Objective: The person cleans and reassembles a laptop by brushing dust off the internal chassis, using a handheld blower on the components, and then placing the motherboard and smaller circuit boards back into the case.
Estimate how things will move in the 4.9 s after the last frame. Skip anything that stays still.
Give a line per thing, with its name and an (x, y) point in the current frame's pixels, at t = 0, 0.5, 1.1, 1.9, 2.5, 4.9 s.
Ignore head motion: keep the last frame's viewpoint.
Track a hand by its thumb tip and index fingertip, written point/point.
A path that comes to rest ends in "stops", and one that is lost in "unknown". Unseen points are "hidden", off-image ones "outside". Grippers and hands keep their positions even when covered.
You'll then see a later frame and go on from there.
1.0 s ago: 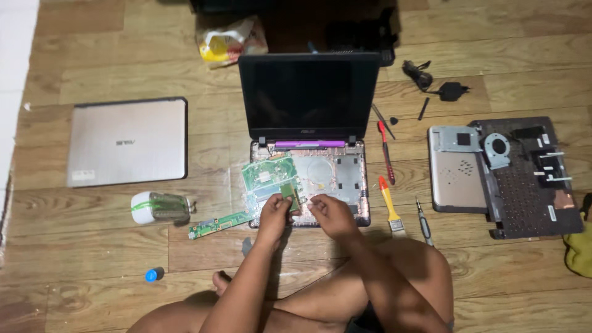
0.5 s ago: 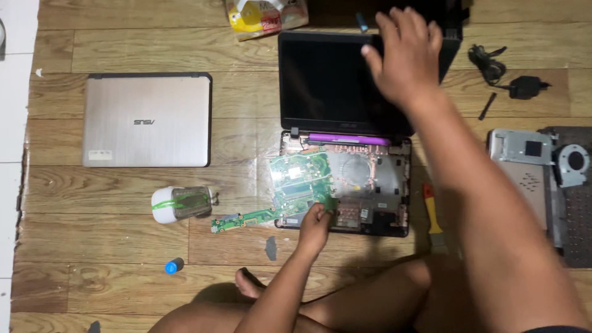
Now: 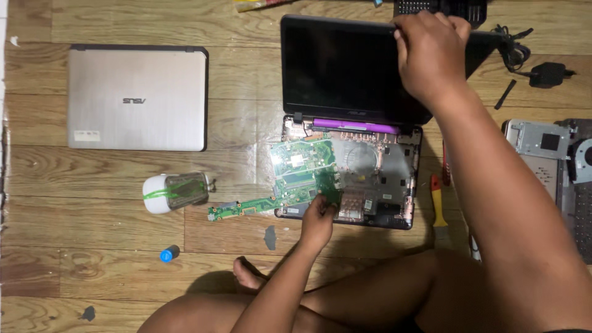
open laptop with black screen and exposed chassis: (353, 122) (354, 147) (354, 149) (364, 171) (357, 140) (358, 103)
small green RAM module: (330, 201) (336, 196) (335, 194) hidden hidden (362, 205)
small white eraser with blue sleeve: (378, 3) (378, 3) (378, 3) (411, 58) (452, 125) hidden
left hand: (334, 206)/(331, 203) (336, 201)/(337, 203) (336, 199)/(337, 199) (339, 209)/(336, 199) (352, 203)/(351, 189) (354, 210)/(355, 201)
right hand: (403, 34)/(398, 29) (400, 138)/(391, 125) (387, 136)/(394, 108) (384, 22)/(390, 20) (431, 123)/(438, 99) unknown

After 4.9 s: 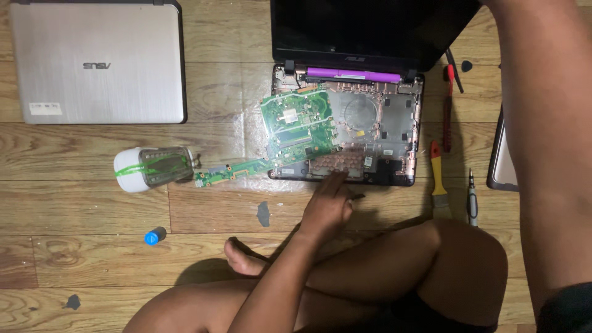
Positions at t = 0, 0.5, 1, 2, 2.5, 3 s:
open laptop with black screen and exposed chassis: (350, 79) (351, 78) (351, 73) (359, 69) (357, 73) (356, 99)
small green RAM module: (356, 196) (357, 195) (355, 193) (334, 192) (335, 193) (336, 180)
left hand: (347, 202)/(348, 191) (346, 201)/(346, 192) (347, 200)/(347, 190) (328, 197)/(325, 190) (329, 198)/(326, 194) (336, 183)/(333, 185)

